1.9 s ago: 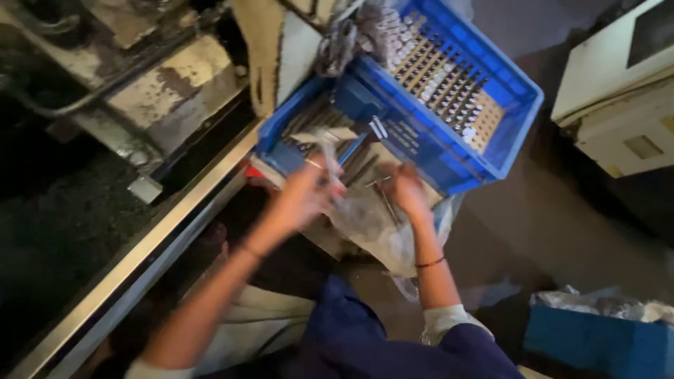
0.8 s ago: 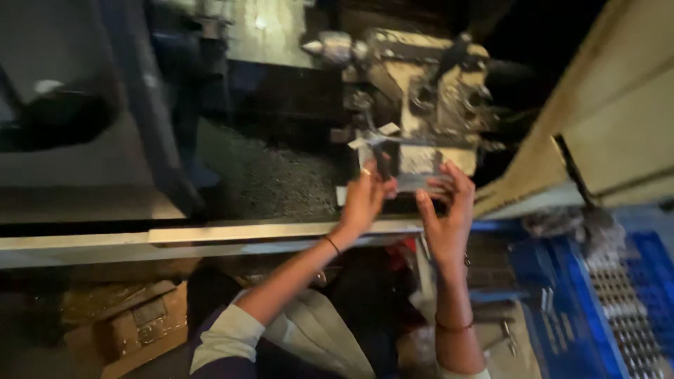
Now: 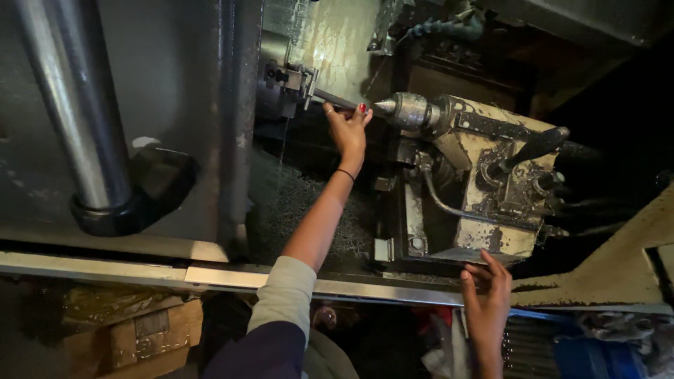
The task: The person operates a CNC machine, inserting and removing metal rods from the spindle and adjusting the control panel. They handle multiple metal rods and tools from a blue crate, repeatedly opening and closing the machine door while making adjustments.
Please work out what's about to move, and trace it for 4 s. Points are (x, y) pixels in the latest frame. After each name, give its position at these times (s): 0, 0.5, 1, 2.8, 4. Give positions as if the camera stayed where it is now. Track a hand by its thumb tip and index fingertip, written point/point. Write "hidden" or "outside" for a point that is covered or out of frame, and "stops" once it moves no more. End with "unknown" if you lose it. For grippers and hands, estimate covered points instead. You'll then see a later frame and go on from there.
steel rod with clamp attached: (335, 100) (336, 94) (323, 88) (389, 128) hidden
dark sliding machine door with handle: (126, 153) (126, 153) (126, 153) (251, 161) (395, 197)
left hand: (364, 99)/(336, 89) (361, 93)/(327, 82) (351, 83)/(326, 73) (295, 160)/(321, 133) (585, 270)/(656, 259)
right hand: (464, 273)/(484, 252) (496, 284)/(516, 267) (672, 315)/outside (646, 295)/outside outside

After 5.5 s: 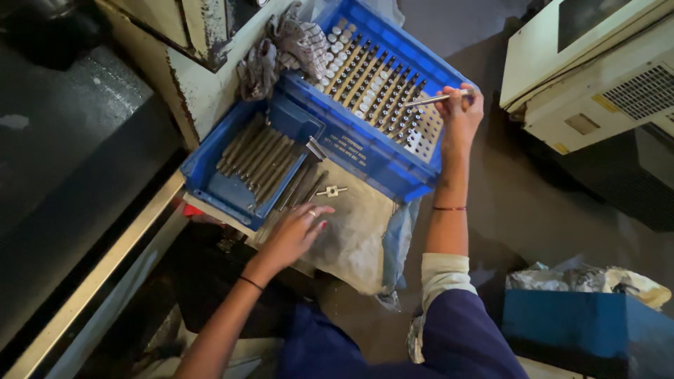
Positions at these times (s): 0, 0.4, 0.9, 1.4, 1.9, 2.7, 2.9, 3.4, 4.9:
shiny machined steel rod: (434, 100) (404, 128) (394, 136) (386, 155) (365, 209) (369, 209) (369, 211) (357, 202) (306, 204)
left hand: (324, 223)/(330, 209) (374, 179)/(371, 154) (378, 164)/(383, 153) (349, 185)/(360, 171) (307, 161)/(312, 152) (301, 161)/(303, 156) (299, 168)/(302, 162) (315, 165)/(318, 158) (280, 179)/(292, 204)
right hand: (457, 89)/(463, 85) (419, 112)/(409, 106) (406, 120)/(396, 113) (393, 138)/(395, 126) (369, 210)/(369, 204) (368, 216)/(366, 203) (372, 220)/(369, 209) (358, 209)/(356, 198) (306, 202)/(306, 204)

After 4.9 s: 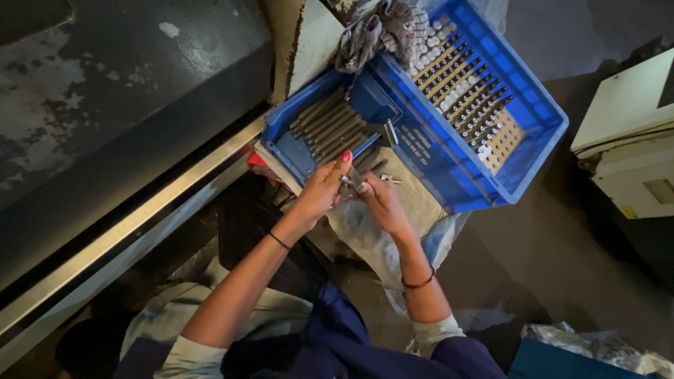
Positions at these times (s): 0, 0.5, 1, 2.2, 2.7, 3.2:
shiny machined steel rod: (358, 186) (357, 179) (352, 189) (511, 125) (495, 117) (509, 112)
flat metal snap gauge: (349, 181) (349, 176) (347, 180) hidden (377, 146) (377, 146)
left hand: (343, 155)/(347, 182) (340, 147)/(343, 175) (340, 154)/(346, 181) (357, 161)/(359, 156) (340, 129)/(362, 119) outside
right hand: (359, 185)/(358, 187) (358, 184)/(361, 178) (354, 187)/(354, 192) (514, 127)/(520, 123) (494, 113)/(496, 105) (512, 93)/(519, 94)

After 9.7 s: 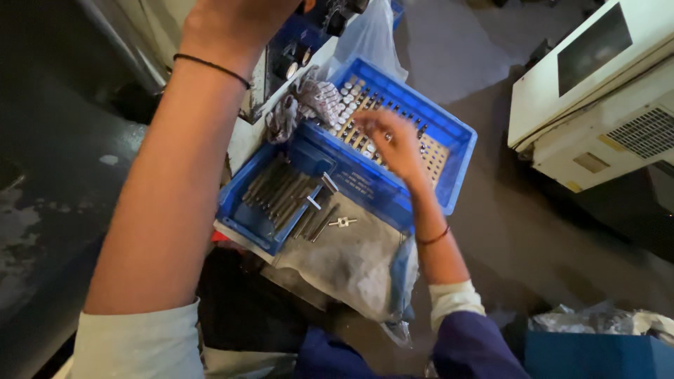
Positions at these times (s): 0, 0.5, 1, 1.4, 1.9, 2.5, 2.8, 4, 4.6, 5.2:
shiny machined steel rod: hidden hidden hidden (423, 150) (422, 149) (422, 147) (433, 138) (433, 136) (434, 130) (347, 173)
right hand: (375, 128)/(358, 113) (352, 204)/(345, 197) (348, 208)/(341, 202) (427, 149)/(421, 136) (417, 149)/(414, 139) (422, 146)/(418, 137) (450, 123)/(450, 121) (422, 133)/(422, 134) (425, 131)/(427, 131) (342, 178)/(341, 179)

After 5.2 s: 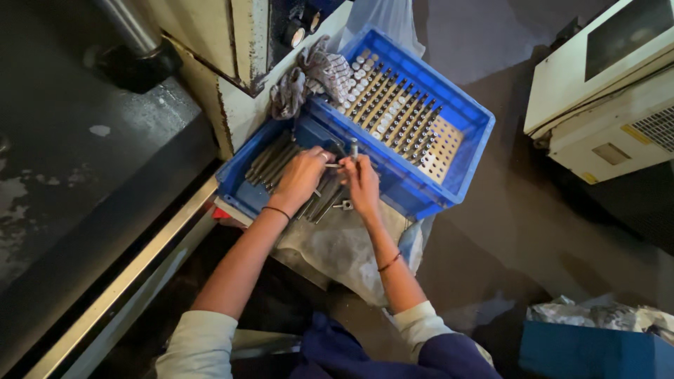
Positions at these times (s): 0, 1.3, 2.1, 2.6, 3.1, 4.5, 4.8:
shiny machined steel rod: (354, 155) (343, 186) (356, 194) (374, 172) (359, 166) (366, 158) (358, 153)
flat metal snap gauge: (317, 193) (324, 176) (322, 181) (315, 194) stops
left hand: (321, 166)/(330, 160) (317, 151)/(322, 171) (325, 142)/(324, 164) (327, 182)/(321, 177) (333, 155)/(334, 152) (339, 145)/(338, 142) (339, 147)/(343, 145)
right hand: (349, 160)/(347, 160) (348, 186)/(347, 181) (365, 191)/(352, 195) (384, 172)/(367, 177) (358, 170)/(360, 165) (362, 165)/(362, 156) (360, 164)/(365, 150)

